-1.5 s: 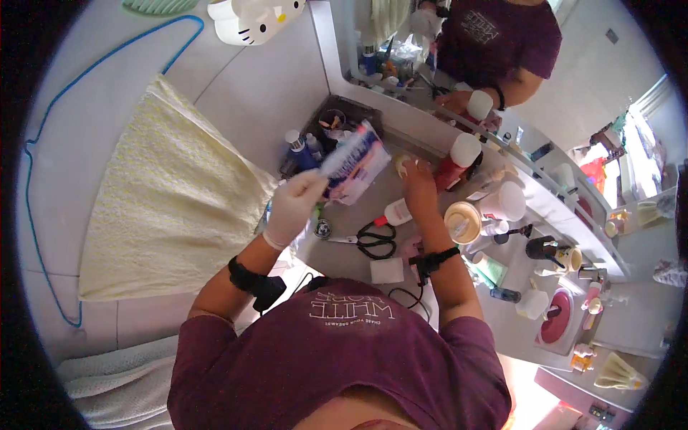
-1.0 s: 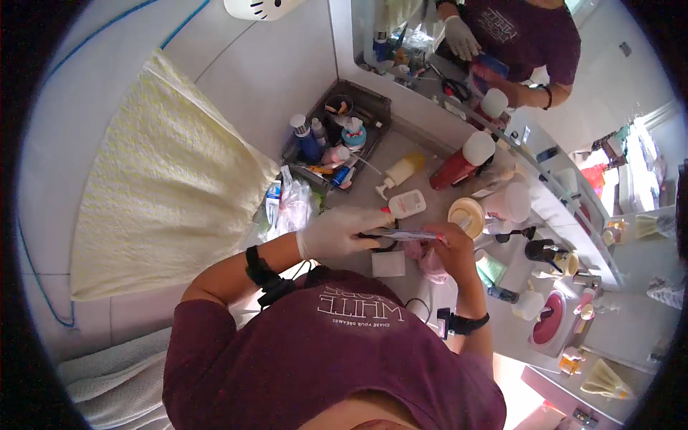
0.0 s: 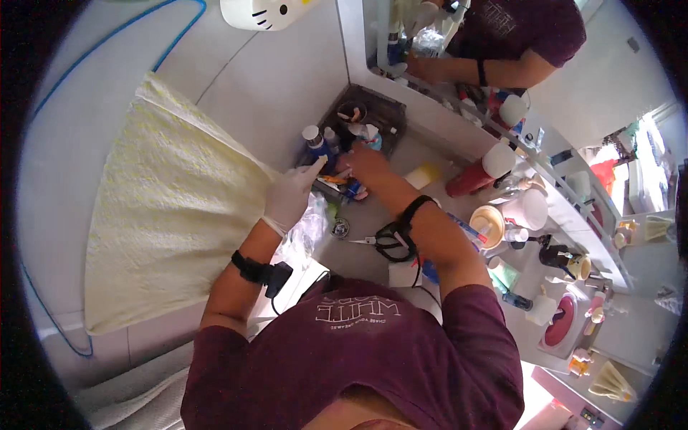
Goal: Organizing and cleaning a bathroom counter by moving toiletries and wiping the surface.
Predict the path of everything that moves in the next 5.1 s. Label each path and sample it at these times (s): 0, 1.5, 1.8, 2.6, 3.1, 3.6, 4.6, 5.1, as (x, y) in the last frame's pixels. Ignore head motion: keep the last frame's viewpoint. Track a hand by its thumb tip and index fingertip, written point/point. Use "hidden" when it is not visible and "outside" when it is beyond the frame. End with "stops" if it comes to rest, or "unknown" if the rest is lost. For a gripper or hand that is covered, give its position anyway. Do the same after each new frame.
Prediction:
blue and white cartoon bottle: (369, 137) (369, 137) (368, 139) (421, 152) stops
blue tube: (351, 188) (351, 188) (351, 188) (351, 188) (351, 188) (352, 187) (393, 201) (402, 211)
orange-handled scissors: (333, 181) (391, 260) (383, 253) stops
left hand: (306, 181)/(318, 161) (348, 285)/(375, 287) (327, 274)/(350, 270) (331, 271)/(351, 258) (325, 214)/(332, 190) (341, 189)/(338, 181) (375, 208)/(382, 191) (388, 249)/(407, 237)
right hand: (349, 176)/(341, 163) (413, 202)/(417, 164) (365, 138)/(376, 120) (389, 163)/(386, 146) (348, 184)/(355, 179) (364, 206)/(357, 189) (397, 214)/(392, 202) (416, 218)/(411, 208)

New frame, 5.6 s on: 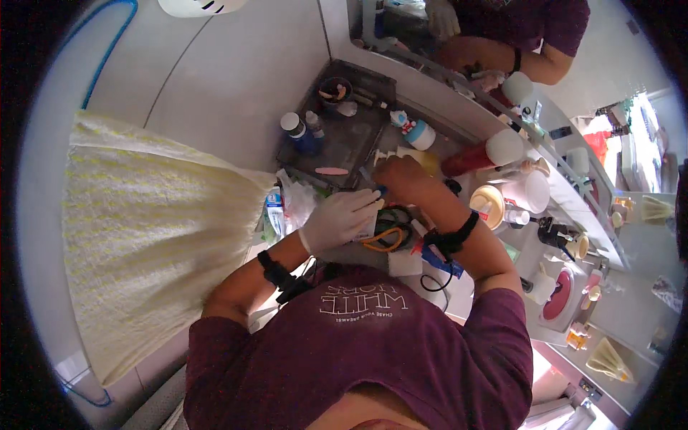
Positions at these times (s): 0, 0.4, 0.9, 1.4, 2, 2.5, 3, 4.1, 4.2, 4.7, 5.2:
blue and red plastic pouch: (442, 260) (442, 260) (442, 260) (457, 240) (476, 230) stops
dark blue bottle with white cap: (299, 133) (299, 133) (299, 133) (299, 133) (300, 130) (298, 131) (321, 139) (245, 183) (244, 184) (267, 165) (300, 154)
small clear bottle with teal base: (315, 125) (315, 125) (315, 125) (315, 125) (315, 125) (314, 120) hidden (266, 132) (264, 133) (281, 121) (315, 134)
pink cleaning cloth: hidden hidden hidden (462, 266) (486, 299) (374, 198) (346, 179) (335, 141) (334, 141) (348, 140) (352, 138)
blue tube: (390, 195) (383, 194) (374, 192) stops
left hand: (363, 220)/(379, 200) (306, 152)/(274, 120) (304, 156)/(279, 128) (314, 158)/(293, 124) (319, 133)/(279, 107) (319, 135)/(296, 114) (325, 151)/(319, 121) (264, 187)/(241, 154) (264, 187)/(241, 154) (286, 166)/(262, 138) (317, 159)/(295, 134)
right hand: (383, 190)/(378, 179) (334, 170)/(335, 162) (428, 199)/(429, 189) (457, 265)/(467, 250) (508, 304)/(509, 290) (370, 159)/(363, 141) (329, 141)/(319, 136) (315, 167)/(313, 157) (315, 164)/(314, 155) (327, 158)/(324, 147) (335, 162)/(321, 149)

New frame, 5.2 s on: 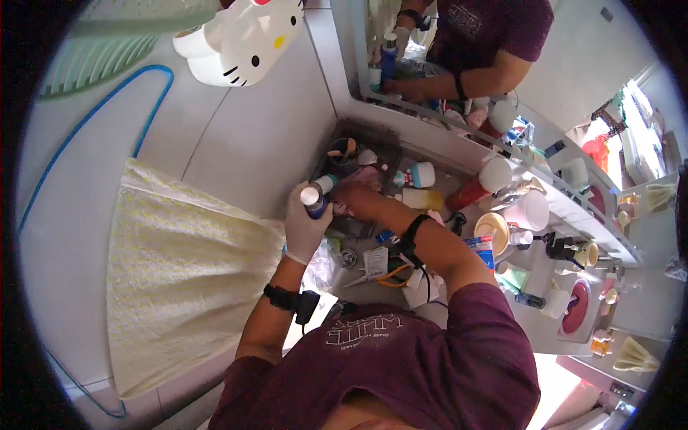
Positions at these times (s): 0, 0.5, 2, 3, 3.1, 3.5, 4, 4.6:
small clear bottle with teal base: (326, 184) (329, 181) hidden (330, 205) stops
pink cleaning cloth: (360, 185) (347, 211) (363, 205) (416, 241) (430, 203) (355, 149) (383, 174) (389, 170)
small glass bottle with white cap: (374, 155) (374, 155) (374, 155) (367, 220) (360, 226) (364, 218) (364, 209) (365, 205)
dark cup with makeup tools: (342, 150) (342, 150) (328, 163) (326, 179) stops
left hand: (330, 206)/(308, 185) (332, 198)/(311, 181) (331, 187)/(326, 184) (369, 227)/(370, 203) (365, 227)/(365, 208) (364, 226)/(360, 210) (363, 222)/(354, 210) (364, 215)/(356, 208)
right hand: (346, 208)/(333, 197) (353, 212)/(346, 209) (363, 188)/(368, 186) (410, 190)/(406, 197) (441, 145)/(432, 151) (342, 154)/(339, 135) (354, 185)/(350, 177) (366, 198)/(365, 193)

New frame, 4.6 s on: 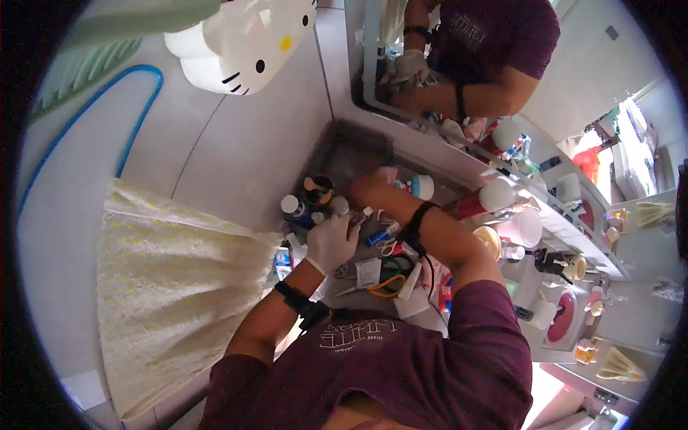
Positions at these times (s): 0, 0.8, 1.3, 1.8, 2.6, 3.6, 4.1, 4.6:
pink cleaning cloth: (382, 176) (379, 174) (470, 308) (568, 358) (530, 342) stops
small glass bottle with white cap: (360, 216) (352, 216) (354, 226) (356, 186) (344, 148) (358, 152) stops
dark cup with makeup tools: (317, 190) (317, 190) (317, 190) (317, 190) (317, 190) (317, 190) (316, 188) (344, 154)
left hand: (359, 226)/(350, 218) (354, 228)/(351, 210) (359, 239)/(359, 219) (380, 199)/(379, 179) (345, 151)/(342, 142) (312, 219)/(307, 185) (299, 216)/(292, 179) (299, 210)/(283, 174)
right hand: (358, 204)/(357, 199) (392, 179)/(381, 170) (497, 303)/(471, 287) (575, 361)/(577, 347) (547, 341)/(554, 339) (336, 205)/(324, 188) (332, 196)/(325, 187) (358, 162)/(352, 150)

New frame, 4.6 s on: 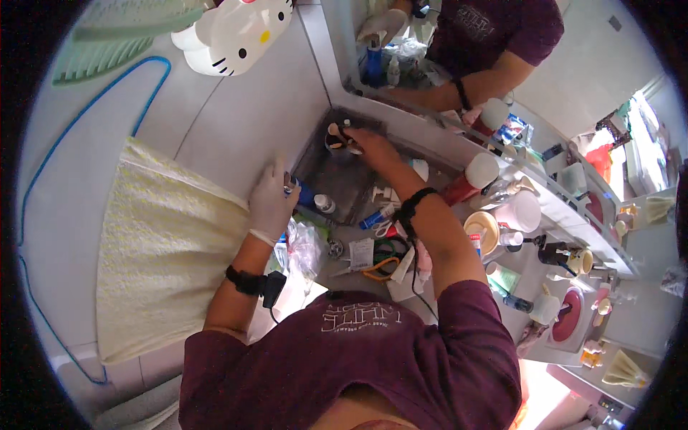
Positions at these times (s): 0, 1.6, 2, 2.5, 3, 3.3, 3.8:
dark blue bottle with white cap: (299, 191) (318, 157) (321, 153) (315, 150) stops
blue tube: (373, 218) (373, 218) (373, 218) (373, 218) (373, 218) (366, 220) (353, 184)
small white sachet: (361, 253) (361, 253) (361, 253) (359, 233) (320, 175) (319, 174) hidden
left hand: (294, 188)/(279, 155) (322, 158)/(304, 127) (323, 145)/(300, 113) (298, 193)/(291, 166) (316, 185)/(309, 180) (311, 180)/(312, 178) (314, 177)/(312, 174)
right hand: (355, 148)/(350, 136) (389, 173)/(394, 151) (379, 246)/(374, 228) (359, 239)/(365, 228) (365, 188)/(371, 175) (383, 220)/(379, 210) (359, 197)/(367, 182)

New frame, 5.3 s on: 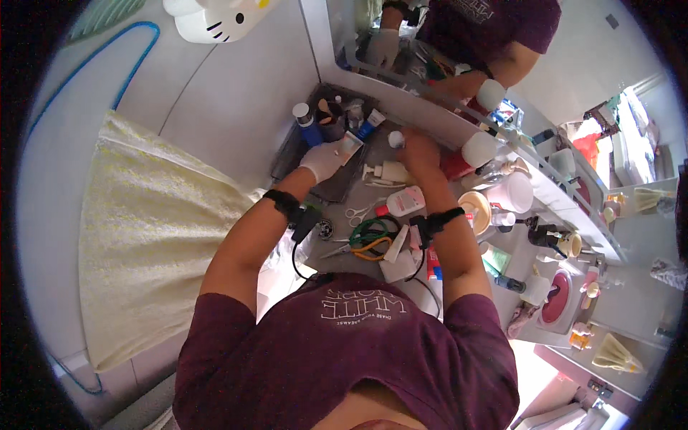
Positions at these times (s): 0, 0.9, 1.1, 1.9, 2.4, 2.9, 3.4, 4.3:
yellow pump bottle: (391, 172) (391, 172) (391, 172) (365, 150) (314, 147) (311, 144) (311, 152) (311, 152)
blue and white cartoon bottle: (399, 141) (345, 136) stops
small flat box: (349, 146) (335, 162) (341, 157) hidden hidden hidden (339, 157) (339, 157)
left hand: (340, 155)/(336, 148) (332, 174)/(327, 168) (344, 168)/(334, 167) (338, 164)/(340, 147) (300, 160)/(294, 158) (299, 156)/(295, 157) (301, 154)/(299, 143) (354, 239)/(358, 223)
right hand: (397, 147)/(403, 133) (345, 141)/(358, 125) (359, 143)/(371, 125) (355, 165)/(359, 142) (301, 158)/(311, 143) (302, 154)/(305, 128) (357, 225)/(355, 216) (371, 207)/(370, 201)

